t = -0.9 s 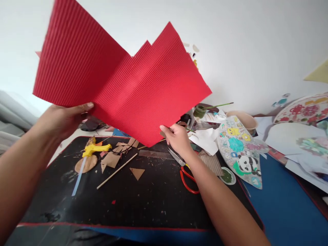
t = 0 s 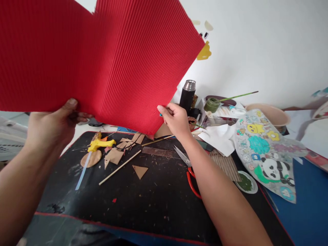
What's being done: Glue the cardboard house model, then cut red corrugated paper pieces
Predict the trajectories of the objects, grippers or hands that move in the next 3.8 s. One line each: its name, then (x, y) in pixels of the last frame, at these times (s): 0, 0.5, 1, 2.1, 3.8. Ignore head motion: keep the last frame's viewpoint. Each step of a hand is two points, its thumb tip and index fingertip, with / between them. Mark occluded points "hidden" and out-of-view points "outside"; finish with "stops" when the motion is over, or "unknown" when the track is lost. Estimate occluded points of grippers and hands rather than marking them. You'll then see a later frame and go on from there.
red corrugated paper sheet: (100, 68) (94, 72) (96, 78) (100, 84) (96, 67)
left hand: (84, 101)/(71, 96) (81, 107)/(65, 102) (86, 111)/(77, 108) (93, 117)/(81, 113) unknown
right hand: (157, 105)/(158, 113) (153, 112)/(155, 114) (154, 114)/(155, 115) (157, 118)/(156, 118) (160, 108)/(158, 112)

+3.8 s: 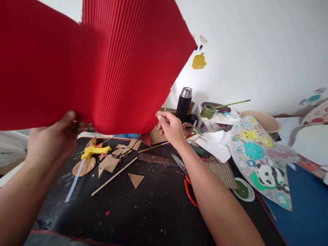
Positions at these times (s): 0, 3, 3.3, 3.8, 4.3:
red corrugated paper sheet: (95, 75) (64, 69) (76, 71) (99, 80) hidden
scissors with red and yellow handles: (187, 178) (189, 179) (192, 188) (199, 193) (191, 187)
right hand: (157, 115)/(156, 118) (197, 189)/(193, 182) (196, 197)/(193, 189) (190, 196)/(193, 185) (195, 186)/(183, 178)

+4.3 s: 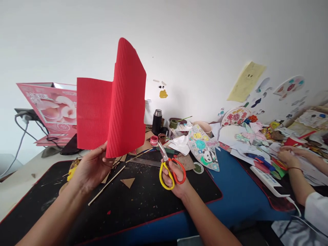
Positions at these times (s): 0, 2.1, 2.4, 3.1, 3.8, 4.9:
red corrugated paper sheet: hidden (127, 138) (120, 129) (112, 126) (82, 125) hidden
scissors with red and yellow handles: (168, 165) (169, 168) (168, 164) (167, 168) (158, 174) (155, 173)
right hand: (169, 161)/(163, 164) (157, 163)/(162, 158) (159, 158)/(162, 154) (159, 160)/(159, 158) (160, 174)/(147, 170) (147, 169)/(143, 169)

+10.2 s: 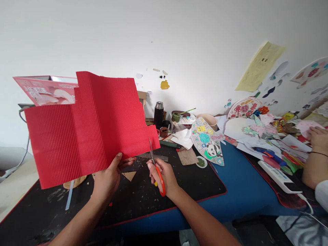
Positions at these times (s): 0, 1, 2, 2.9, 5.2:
red corrugated paper sheet: (92, 128) (95, 132) (91, 132) hidden (99, 139)
right hand: (148, 162)/(147, 168) (148, 163)/(150, 170) (146, 177)/(147, 166) (150, 165)/(148, 164) (148, 172)/(148, 166)

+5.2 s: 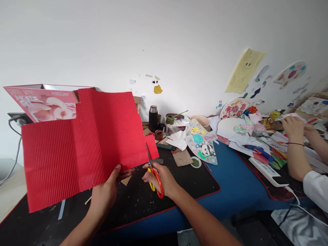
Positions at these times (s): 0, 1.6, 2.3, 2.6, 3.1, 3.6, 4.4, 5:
left hand: (122, 174)/(123, 169) (124, 172)/(130, 172) (122, 176)/(126, 171) (118, 179)/(123, 170) (120, 180)/(127, 171) (123, 164)/(123, 167) (122, 180)/(125, 175) (118, 179)/(122, 173)
right hand: (142, 174)/(143, 169) (144, 167)/(150, 174) (143, 173)/(145, 169) (142, 176)/(144, 169) (145, 167)/(145, 172) (146, 166)/(144, 171) (146, 164)/(149, 182) (146, 164)/(151, 182)

